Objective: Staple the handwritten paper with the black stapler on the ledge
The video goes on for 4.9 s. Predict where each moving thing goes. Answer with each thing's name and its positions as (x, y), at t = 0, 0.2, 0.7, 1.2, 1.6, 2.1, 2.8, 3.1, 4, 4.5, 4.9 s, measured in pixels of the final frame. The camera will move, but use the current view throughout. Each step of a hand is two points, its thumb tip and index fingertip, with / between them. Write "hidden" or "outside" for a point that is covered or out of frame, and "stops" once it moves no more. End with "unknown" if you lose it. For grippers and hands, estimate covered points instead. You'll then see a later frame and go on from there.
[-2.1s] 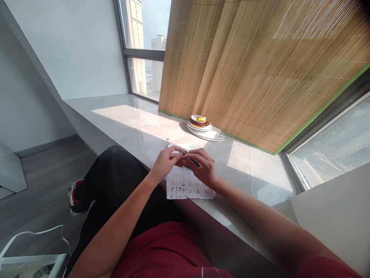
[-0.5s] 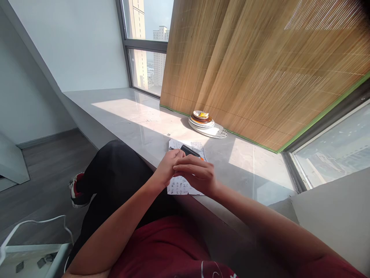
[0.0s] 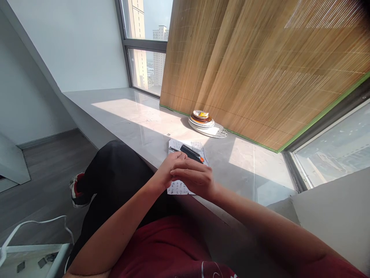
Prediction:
black stapler with orange button: (191, 153) (191, 153) (191, 153) (191, 153) (191, 153) (191, 153) (199, 152) stops
small strip of staples: (169, 134) (169, 134) (169, 134) (169, 134) (169, 134) (166, 136) (163, 137) (161, 138) (170, 146) (171, 146) hidden
left hand: (192, 156)/(181, 163) (191, 157)/(183, 163) (192, 154)/(188, 161) (192, 151)/(191, 161) (192, 147)/(191, 160) (165, 130)/(168, 129) (164, 138)/(168, 138) (166, 138)/(166, 139) (173, 146)/(176, 146) (174, 146)/(177, 146) (173, 148)/(178, 149)
right hand: (176, 176)/(170, 177) (178, 176)/(170, 179) (187, 163)/(188, 161) (210, 146)/(212, 148) (210, 147)/(206, 145) (213, 144)/(208, 142) (186, 155)/(187, 154) stops

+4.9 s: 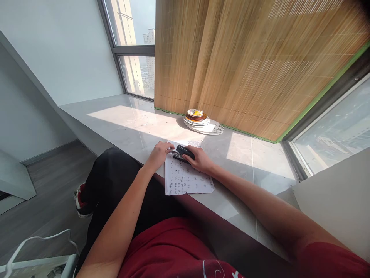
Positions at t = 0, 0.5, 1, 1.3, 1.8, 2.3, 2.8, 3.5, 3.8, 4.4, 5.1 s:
black stapler with orange button: (186, 153) (185, 153) (185, 153) (186, 153) (186, 154) (186, 153) (185, 154) (185, 153) (192, 157) (166, 156) (166, 156)
handwritten white paper: (187, 170) (187, 170) (187, 170) (187, 170) (187, 170) (187, 170) (187, 170) (187, 170) (191, 171) (160, 171) (160, 171)
left hand: (170, 150)/(175, 150) (169, 150)/(174, 150) (167, 150)/(173, 150) (165, 150)/(170, 150) (166, 150)/(171, 150) (165, 151)/(169, 150) (166, 149)/(167, 146) (174, 156)/(173, 148) (162, 149)/(162, 148) (150, 143)/(151, 143) (152, 145)/(156, 146)
right hand: (183, 155)/(183, 154) (183, 155)/(184, 154) (184, 155)/(184, 154) (184, 155)/(184, 154) (183, 155)/(183, 154) (183, 156)/(183, 154) (183, 156)/(182, 154) (183, 156)/(182, 154) (190, 162)/(192, 160) (179, 143)/(180, 139) (172, 144)/(170, 136)

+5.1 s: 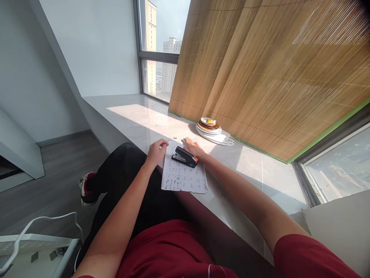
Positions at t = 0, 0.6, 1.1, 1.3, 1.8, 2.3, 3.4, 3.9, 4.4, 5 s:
black stapler with orange button: (185, 157) (194, 158) (214, 156) (221, 155) (214, 154) (211, 153) (209, 153) (211, 154) (221, 141) (192, 156)
handwritten white paper: (184, 169) (184, 169) (196, 168) (199, 168) (197, 169) (195, 169) stops
left hand: (166, 145)/(169, 146) (180, 160)/(184, 156) (179, 160)/(183, 156) (180, 161)/(183, 156) (180, 161)/(183, 157) (180, 160)/(183, 156) (180, 161)/(183, 157) (180, 161)/(183, 157) (181, 160)/(183, 156) (182, 161)/(180, 150)
right hand: (184, 147)/(182, 139) (194, 163)/(192, 157) unknown

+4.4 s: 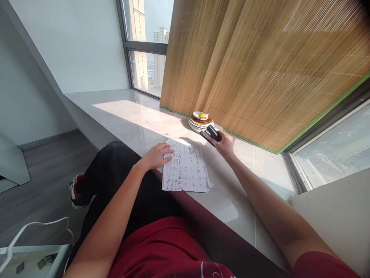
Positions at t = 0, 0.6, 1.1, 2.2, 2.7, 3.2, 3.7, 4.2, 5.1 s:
black stapler with orange button: (212, 135) (183, 153) (183, 153) (187, 145) (183, 153) stops
left hand: (172, 157)/(174, 153) (173, 158)/(172, 147) (172, 157)/(169, 142) (156, 143)/(158, 137) (180, 150)/(178, 146) (184, 153)/(182, 148) (160, 141)/(164, 139) stops
right hand: (209, 137)/(210, 136) (190, 147)/(186, 149) (193, 151)/(187, 150) (188, 150)/(188, 147) (177, 160)/(175, 149) (182, 152)/(179, 153) (205, 146)/(205, 147) (210, 142)/(205, 140) (197, 146)/(195, 149)

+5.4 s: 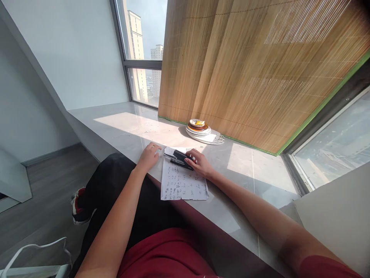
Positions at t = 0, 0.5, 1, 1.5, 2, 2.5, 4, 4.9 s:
right hand: (186, 157)/(185, 157) (183, 162)/(184, 159) (183, 162)/(184, 159) (183, 162)/(183, 159) (183, 165)/(182, 161) stops

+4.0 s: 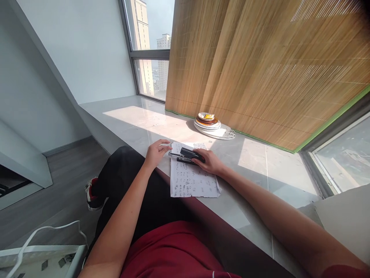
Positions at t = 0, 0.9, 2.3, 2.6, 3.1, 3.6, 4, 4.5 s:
left hand: (172, 147)/(170, 144) (170, 146)/(172, 150) (172, 150)/(176, 149) (173, 152)/(177, 151) (175, 154)/(176, 152) stops

